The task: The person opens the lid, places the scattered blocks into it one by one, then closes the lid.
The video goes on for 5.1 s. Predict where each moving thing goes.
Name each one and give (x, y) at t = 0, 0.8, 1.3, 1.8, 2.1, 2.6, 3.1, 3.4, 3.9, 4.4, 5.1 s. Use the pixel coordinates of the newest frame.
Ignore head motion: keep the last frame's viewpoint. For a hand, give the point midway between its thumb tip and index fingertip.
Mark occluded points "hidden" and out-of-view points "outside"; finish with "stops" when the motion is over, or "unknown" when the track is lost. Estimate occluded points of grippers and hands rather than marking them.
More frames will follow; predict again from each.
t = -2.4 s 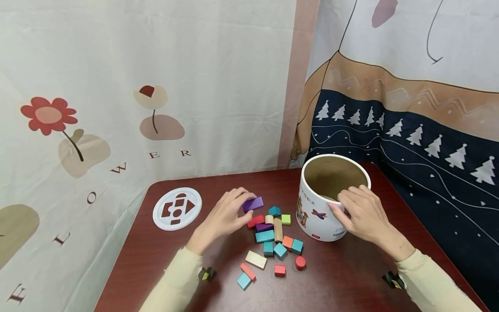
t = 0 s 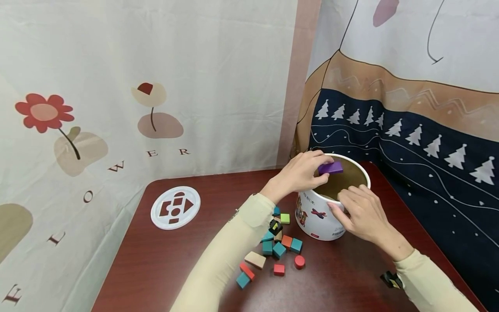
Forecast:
left hand: (325, 169) (327, 165) (320, 164) (290, 165) (275, 175) (260, 200) (257, 220) (258, 227) stops

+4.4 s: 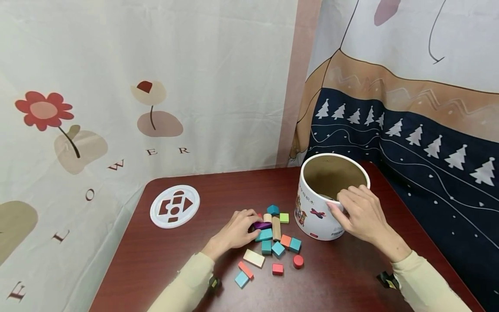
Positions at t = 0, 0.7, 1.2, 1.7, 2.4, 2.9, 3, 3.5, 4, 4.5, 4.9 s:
dark purple triangular block: (262, 225) (261, 226) (260, 224) (257, 220) (269, 204) (286, 187) (290, 184) (297, 174) (325, 167) (337, 171) hidden
left hand: (255, 228) (254, 228) (251, 226) (248, 223) (260, 207) (278, 190) (281, 188) (290, 177) (317, 169) (330, 171) (332, 170)

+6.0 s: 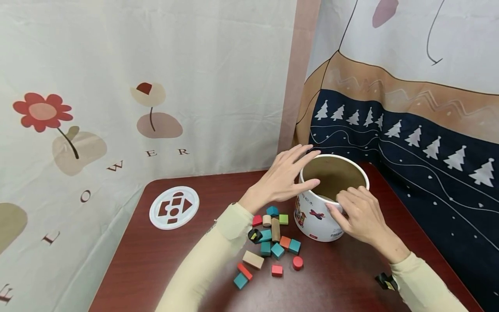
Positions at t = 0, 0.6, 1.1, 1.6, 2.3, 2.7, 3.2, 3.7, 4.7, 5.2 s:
short natural wood cylinder: (267, 221) (267, 221) (267, 221) (267, 221) (267, 221) (267, 221) (267, 219) (266, 219) (267, 201) (275, 185)
left hand: (312, 168) (279, 179) (266, 202) (263, 216) (264, 219) (264, 220) (265, 220) (263, 220) (262, 204) (271, 187)

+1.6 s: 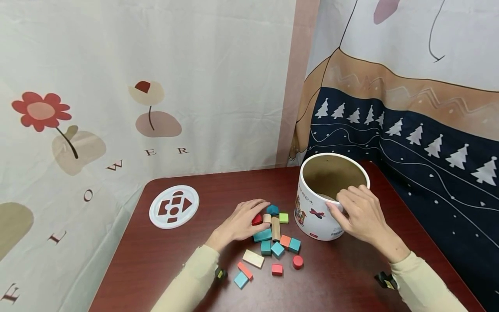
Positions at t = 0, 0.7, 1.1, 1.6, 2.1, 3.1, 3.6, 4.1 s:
short natural wood cylinder: (267, 218) (267, 218) (267, 218) (266, 219) (266, 219) (266, 200) (275, 184) (288, 169)
left hand: (262, 215) (264, 218) (264, 220) (265, 220) (263, 219) (262, 203) (271, 186) (284, 170)

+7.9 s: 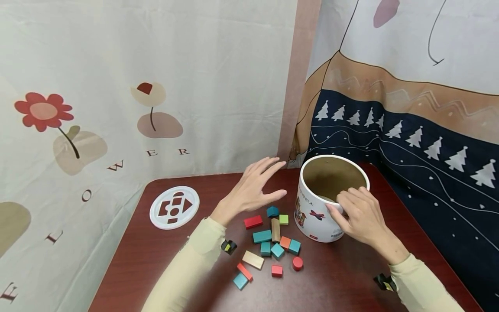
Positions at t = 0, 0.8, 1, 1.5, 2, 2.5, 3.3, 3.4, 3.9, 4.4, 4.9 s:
red rectangular block: (253, 222) (253, 222) (253, 222) (253, 222) (253, 221) (253, 222) (251, 217) (251, 216) (253, 203) (265, 185) (287, 169)
left hand: (278, 179) (252, 208) (252, 213) (251, 220) (250, 222) (249, 222) (247, 218) (248, 216) (251, 204) (262, 186) (285, 170)

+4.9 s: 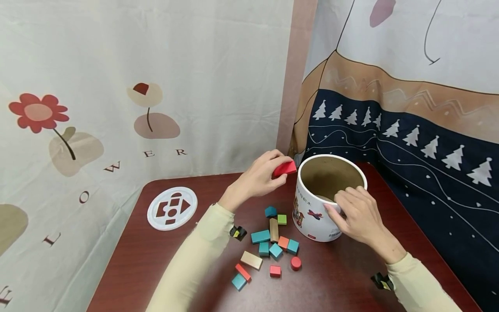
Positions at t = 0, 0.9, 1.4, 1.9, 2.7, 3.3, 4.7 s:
red rectangular block: (285, 169) (324, 167) (328, 176) hidden hidden hidden hidden
left hand: (283, 170) (322, 169) (324, 168) (328, 170) (310, 171) (277, 189) (256, 235)

